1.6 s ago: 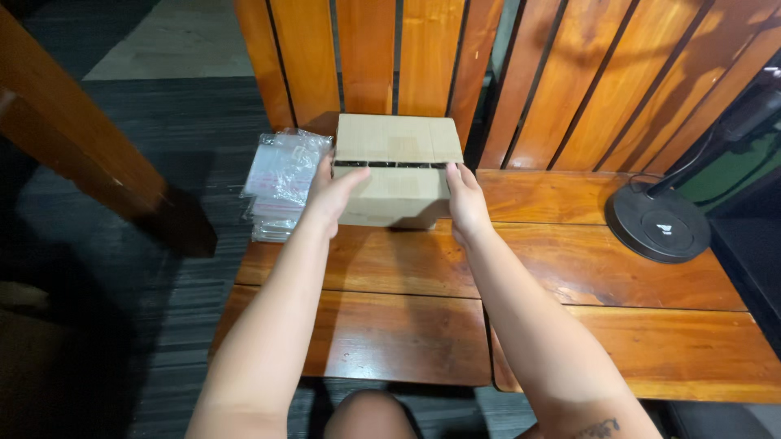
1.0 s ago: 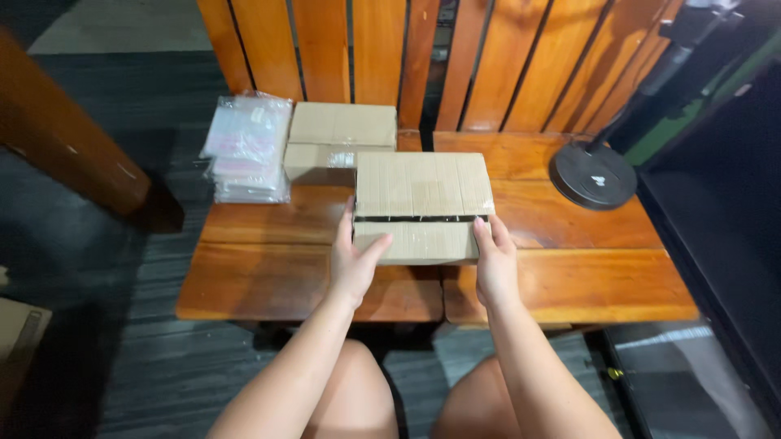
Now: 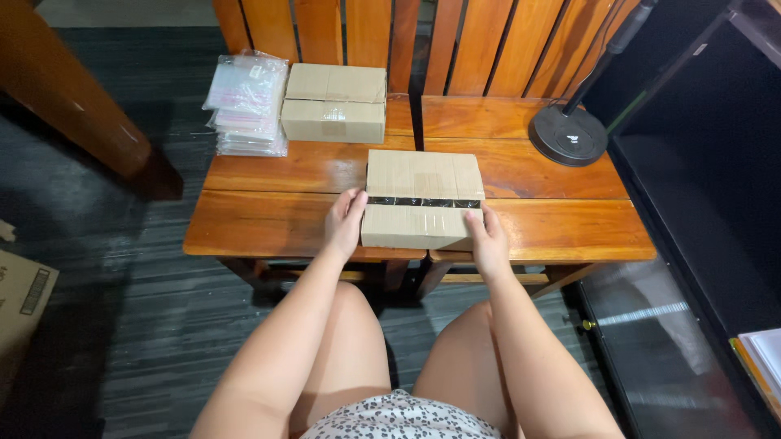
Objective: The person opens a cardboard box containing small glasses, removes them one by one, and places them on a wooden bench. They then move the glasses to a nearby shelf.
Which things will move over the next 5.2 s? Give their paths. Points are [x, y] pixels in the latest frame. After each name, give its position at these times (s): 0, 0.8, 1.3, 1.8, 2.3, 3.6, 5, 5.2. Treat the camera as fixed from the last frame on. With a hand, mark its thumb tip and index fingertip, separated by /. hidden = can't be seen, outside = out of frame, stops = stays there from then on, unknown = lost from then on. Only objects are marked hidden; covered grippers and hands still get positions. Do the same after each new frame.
left hand: [366, 193]/[364, 187] [363, 195]/[363, 196] [364, 198]/[363, 201] [363, 199]/[362, 204] [363, 199]/[362, 205] [372, 184]/[376, 168] [361, 171]/[356, 172] [365, 220]/[351, 207]
right hand: [469, 212]/[479, 201] [471, 209]/[474, 204] [469, 211]/[473, 207] [471, 216]/[473, 211] [471, 216]/[472, 212] [486, 182]/[488, 173] [482, 186]/[490, 176] [483, 220]/[488, 213]

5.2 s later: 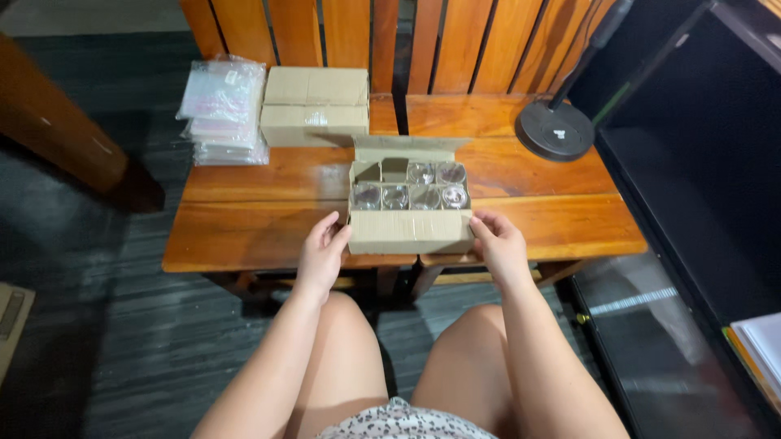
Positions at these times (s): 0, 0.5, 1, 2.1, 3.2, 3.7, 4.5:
left hand: [351, 227]/[336, 214] [371, 249]/[345, 228] [362, 241]/[345, 227] [361, 233]/[354, 226] [357, 238]/[355, 222] [359, 230]/[357, 218] [353, 321]/[373, 322]
right hand: [472, 221]/[477, 214] [463, 235]/[474, 226] [470, 230]/[475, 225] [477, 224]/[475, 229] [473, 228]/[475, 226] [472, 225]/[473, 221] [466, 302]/[469, 303]

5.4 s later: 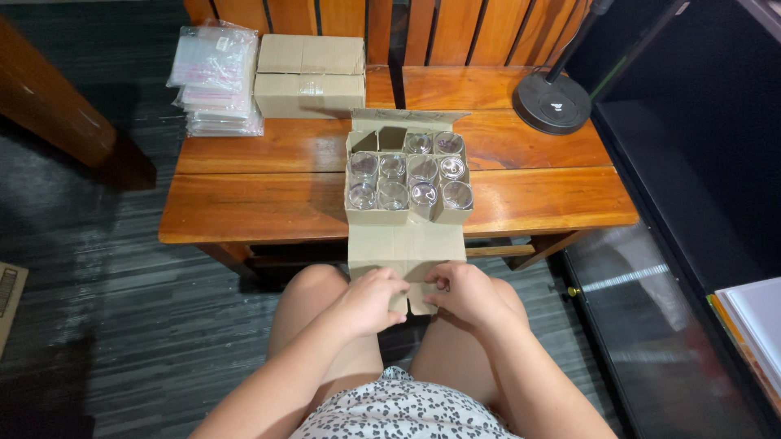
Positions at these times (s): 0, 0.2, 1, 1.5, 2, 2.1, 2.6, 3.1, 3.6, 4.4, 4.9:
clear shot glass: [422, 194] [422, 194] [422, 197] [439, 180] [526, 151] [545, 157] [570, 175] [584, 147] [593, 131] stops
left hand: [403, 319]/[407, 291] [417, 264]/[418, 240] [415, 223]/[411, 189] [427, 204]/[433, 168] [532, 174]/[520, 130] [551, 175]/[539, 140] [581, 194]/[572, 165] [590, 162]/[577, 138] [595, 143]/[583, 133] [595, 175]/[583, 161] [537, 200]/[524, 184]
right hand: [428, 302]/[429, 282] [436, 257]/[434, 245] [420, 216]/[422, 184] [433, 195]/[445, 158] [539, 166]/[549, 149] [554, 173]/[566, 158] [559, 192]/[584, 169] [582, 159]/[601, 143] [582, 141]/[604, 130] [576, 174]/[598, 166] [517, 195]/[526, 180]

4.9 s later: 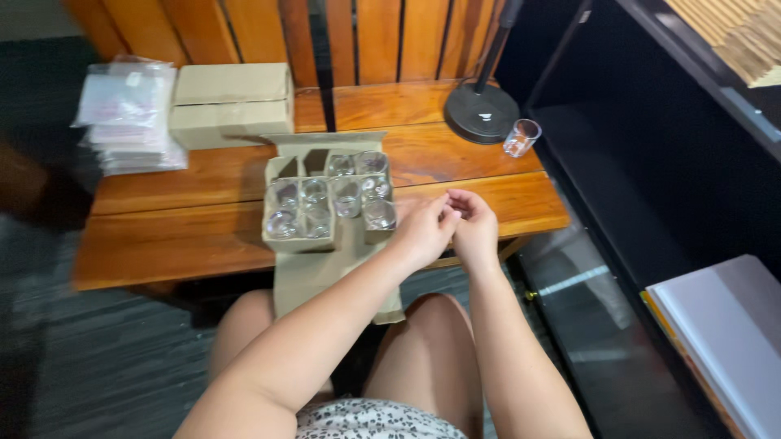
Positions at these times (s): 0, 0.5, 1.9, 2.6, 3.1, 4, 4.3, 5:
clear shot glass: [347, 196] [344, 194] [350, 188] [464, 180] [498, 167] [501, 145] stops
left hand: [455, 212]/[446, 195] [340, 203]/[335, 178] [339, 203]/[336, 170] [466, 198]/[459, 163] [504, 186]/[490, 163] [513, 159]/[494, 142] [519, 162]/[496, 145] [498, 193]/[475, 176]
right hand: [439, 207]/[448, 191] [362, 208]/[368, 183] [347, 207]/[359, 175] [452, 192]/[481, 171] [485, 172]/[514, 161] [493, 149]/[518, 146] [491, 150]/[516, 147] [485, 178]/[504, 171]

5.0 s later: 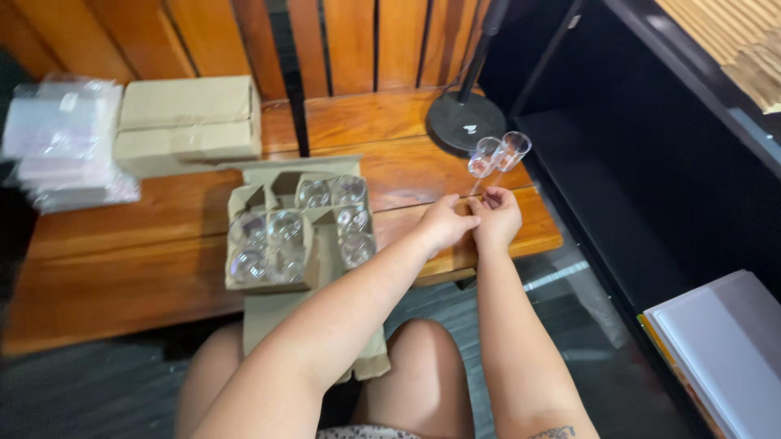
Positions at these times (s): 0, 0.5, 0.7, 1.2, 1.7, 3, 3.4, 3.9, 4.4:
clear shot glass: [358, 249] [358, 249] [358, 249] [356, 248] [359, 246] [410, 228] [474, 224] [526, 221] [526, 181]
left hand: [482, 218]/[456, 197] [453, 283]/[439, 250] [405, 269]/[400, 238] [348, 262]/[345, 235] [350, 261]/[345, 238] [405, 243]/[402, 203] [474, 237]/[472, 203] [526, 219]/[523, 200] [510, 209]/[515, 184]
right hand: [468, 198]/[487, 190] [442, 234]/[457, 224] [424, 241]/[438, 231] [371, 262]/[368, 230] [366, 268]/[368, 234] [408, 246]/[427, 207] [464, 247]/[493, 212] [514, 221]/[543, 204] [509, 190]/[541, 174]

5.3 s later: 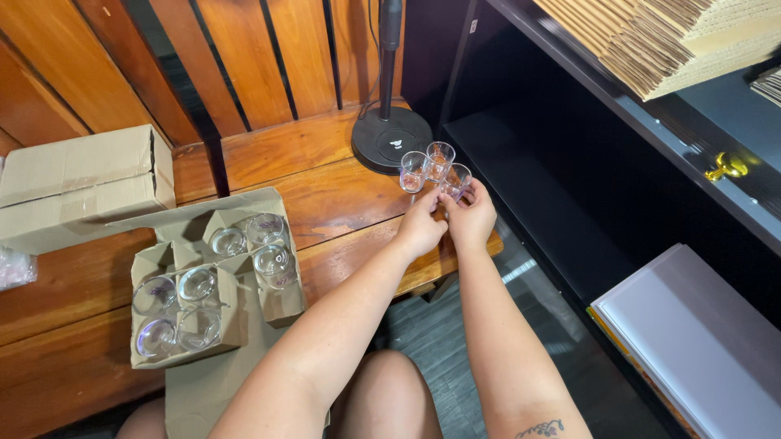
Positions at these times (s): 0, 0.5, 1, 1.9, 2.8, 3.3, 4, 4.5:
clear shot glass: [275, 265] [275, 265] [275, 265] [263, 259] [313, 247] [369, 231] [416, 205] [419, 194]
left hand: [444, 223]/[439, 188] [447, 268]/[436, 228] [328, 293]/[328, 270] [255, 283]/[248, 258] [313, 255]/[296, 244] [391, 257]/[369, 222] [423, 225]/[407, 203] [425, 213]/[408, 198]
right hand: [437, 195]/[466, 177] [454, 222]/[465, 216] [357, 258]/[361, 251] [274, 283]/[260, 246] [297, 262]/[319, 225] [367, 258]/[389, 230] [415, 224]/[428, 208] [420, 210]/[434, 199]

